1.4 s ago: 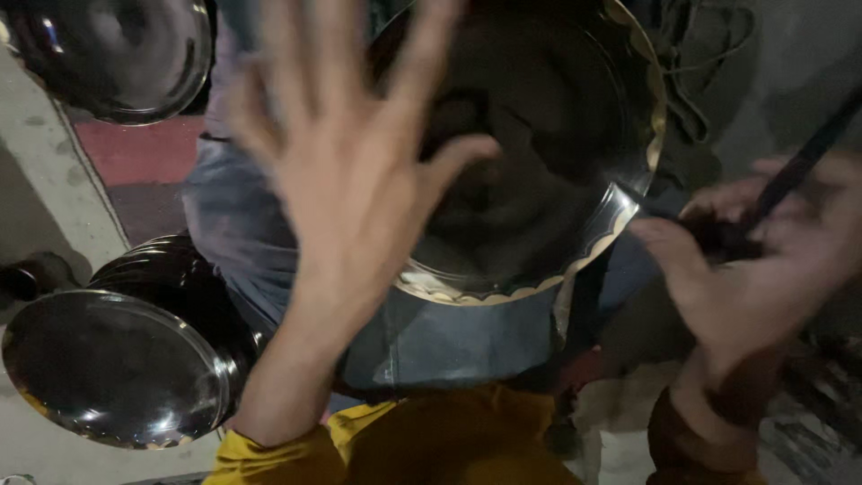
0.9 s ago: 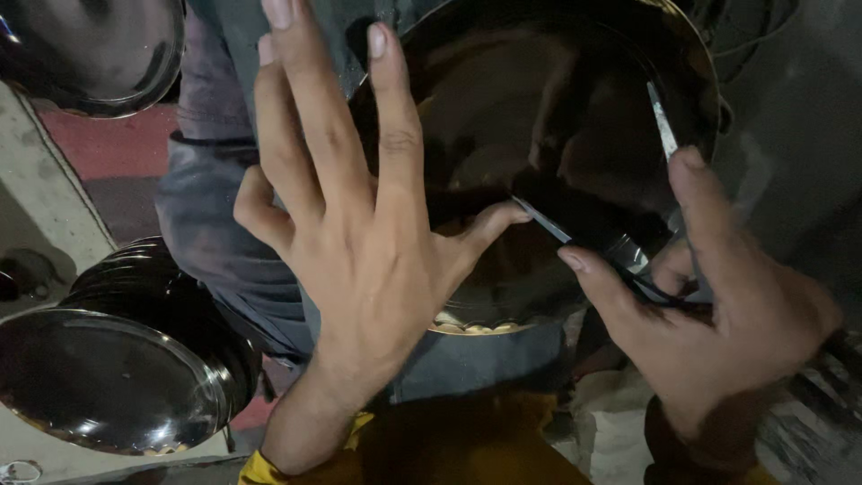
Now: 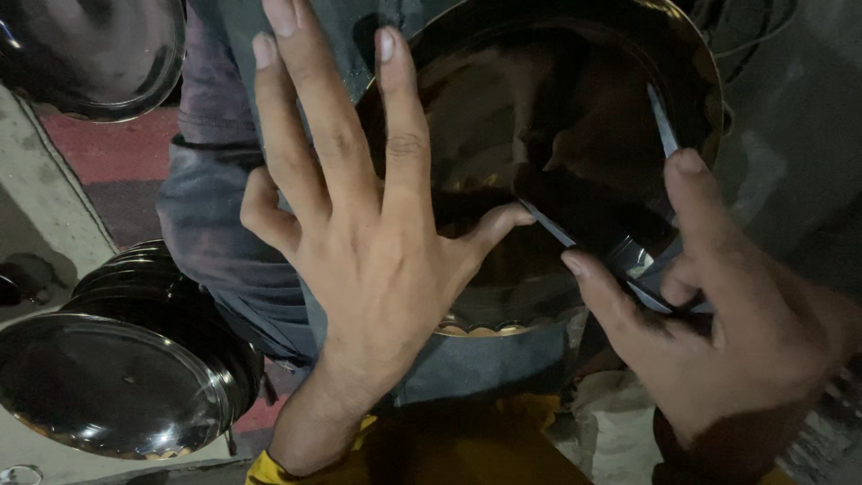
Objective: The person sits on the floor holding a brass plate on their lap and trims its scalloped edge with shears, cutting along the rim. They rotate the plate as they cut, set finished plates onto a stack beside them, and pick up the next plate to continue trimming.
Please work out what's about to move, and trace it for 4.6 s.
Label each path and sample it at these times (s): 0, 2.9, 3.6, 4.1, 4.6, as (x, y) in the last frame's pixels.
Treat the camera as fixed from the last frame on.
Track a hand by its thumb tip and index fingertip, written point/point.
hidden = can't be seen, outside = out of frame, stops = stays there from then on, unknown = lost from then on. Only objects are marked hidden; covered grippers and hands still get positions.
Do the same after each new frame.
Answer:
brass plate with scalloped rim: (536, 162) (518, 186) (506, 172) (170, 236) (83, 356)
pointed two-pronged metal shears: (649, 269) hidden hidden (586, 344) (701, 163)
left hand: (508, 216)/(392, 53) (378, 232)/(359, 277) (374, 240)/(364, 254) (43, 312)/(45, 270) outside
right hand: (590, 284)/(671, 183) (544, 213)/(674, 181) unknown

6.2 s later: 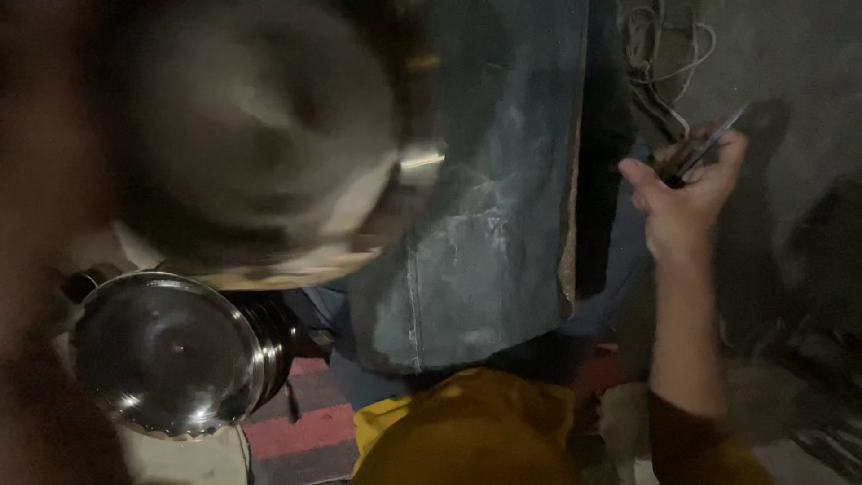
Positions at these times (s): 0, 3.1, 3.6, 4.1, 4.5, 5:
brass plate with scalloped rim: (256, 128) (501, 146) (495, 153) (497, 156) (503, 159) (132, 332)
pointed two-pronged metal shears: (684, 162) hidden hidden hidden hidden (705, 137)
right hand: (628, 158)/(693, 132) (525, 145)/(483, 58) (527, 153)/(511, 50) (532, 154)/(549, 39) (522, 174)/(591, 89) (654, 146)/(714, 79)

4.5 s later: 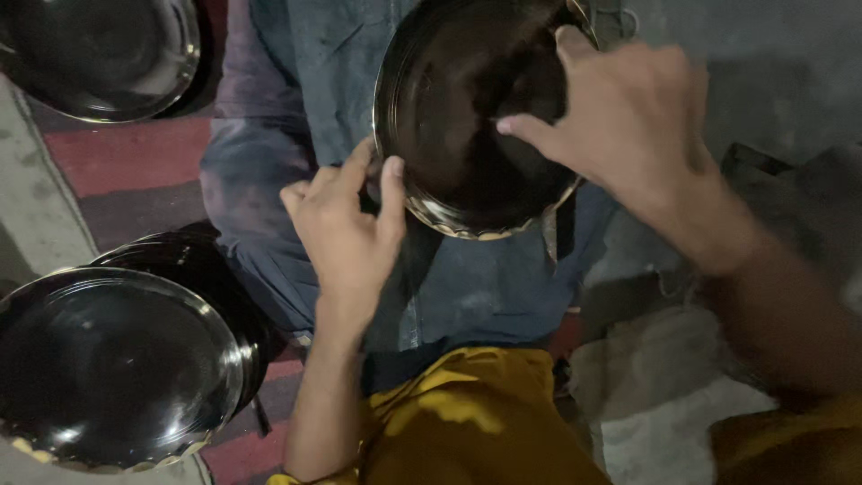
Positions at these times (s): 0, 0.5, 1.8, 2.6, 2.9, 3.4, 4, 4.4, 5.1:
brass plate with scalloped rim: (485, 115) (64, 340) (145, 370) stops
brass plate with scalloped rim: (92, 34) (92, 34) (92, 34) outside (245, 7) (478, 95) (480, 94) (485, 97) (485, 100)
pointed two-pronged metal shears: hidden (646, 98) (587, 108) (589, 114) (632, 118) (677, 128) (590, 150) (577, 142) (579, 152)
left hand: (390, 161)/(368, 136) outside (28, 65)/outside outside outside (368, 119)/(326, 56) (457, 161)/(372, 30) (475, 164)/(380, 37) (472, 167)/(380, 41)
right hand: (502, 130)/(563, 43) (603, 109)/(651, 45) (566, 109)/(597, 63) (591, 117)/(599, 73) (597, 102)/(653, 83) (619, 136)/(690, 78) (541, 170)/(595, 79) (536, 167)/(576, 69) (543, 186)/(573, 84)

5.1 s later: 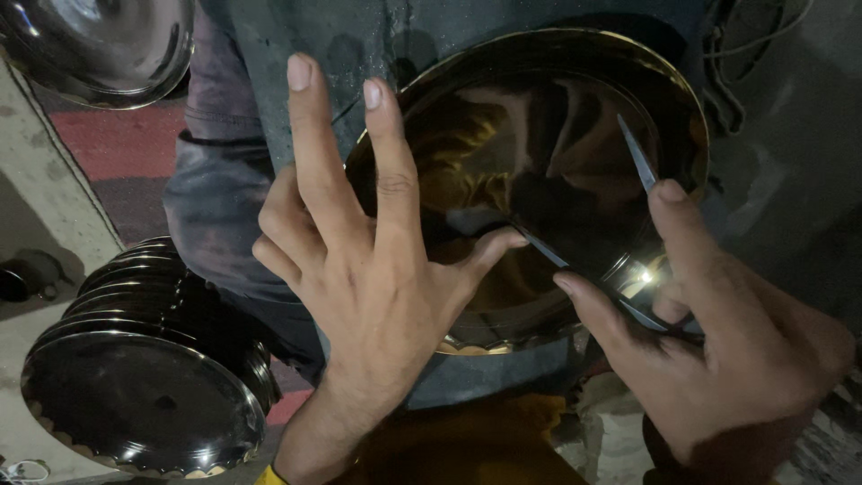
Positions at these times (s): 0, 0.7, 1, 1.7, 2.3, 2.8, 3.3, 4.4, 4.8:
brass plate with scalloped rim: (525, 191) (515, 193) (497, 198) (490, 201) (497, 191) (495, 199) (489, 231) (503, 206) (509, 198)
right hand: (584, 305)/(664, 194) (496, 193)/(441, 175) (524, 169)/(445, 119) (531, 211)/(520, 99) (519, 212)/(621, 217) (598, 234)/(650, 231) (544, 240)/(562, 239) (498, 221)/(461, 175) (525, 224)/(620, 178)

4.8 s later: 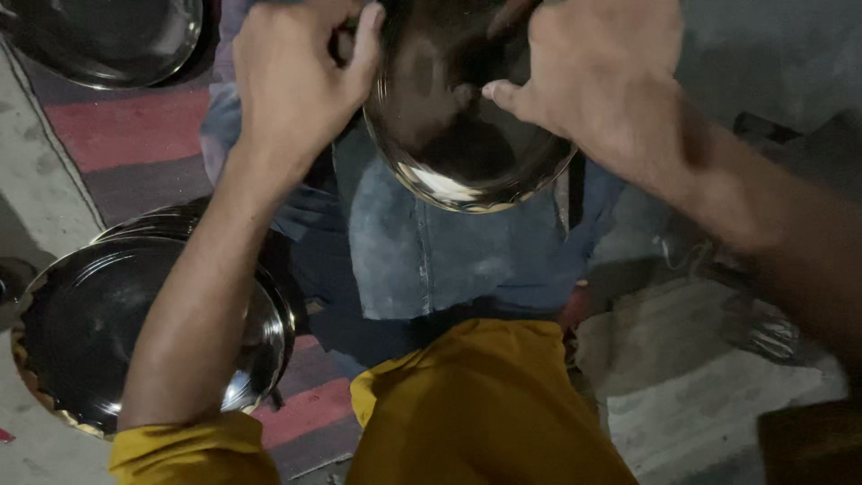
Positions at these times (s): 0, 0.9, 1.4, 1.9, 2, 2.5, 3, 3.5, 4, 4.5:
brass plate with scalloped rim: (478, 84) (106, 335) (155, 346) stops
brass plate with scalloped rim: (97, 16) (97, 16) (97, 16) (97, 16) outside outside outside (440, 74) (467, 88) (492, 102)
pointed two-pronged metal shears: hidden (640, 99) (640, 96) (642, 90) (643, 88) (642, 93) (656, 92) (677, 71) (645, 96) (601, 110)
left hand: (370, 17)/(366, 21) outside outside outside/(81, 32) outside/(85, 1) outside outside (350, 84)/(331, 87) (453, 80)/outside (494, 93)/outside
right hand: (495, 90)/(553, 31) (611, 85)/(672, 45) (616, 82)/(670, 44) (619, 74)/(671, 39) (620, 73)/(671, 38) (623, 65)/(671, 32) (629, 63)/(679, 43) (634, 81)/(700, 36) (579, 120)/(659, 27) (571, 152)/(578, 44)

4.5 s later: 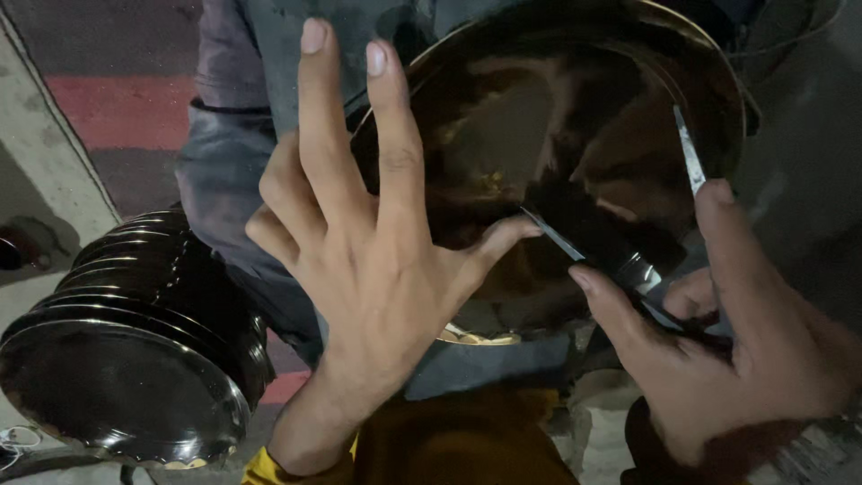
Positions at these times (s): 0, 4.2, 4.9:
brass plate with scalloped rim: (545, 168) (539, 137) (537, 157)
right hand: (610, 310)/(669, 191) (566, 205)/(633, 111) (584, 234)/(607, 123)

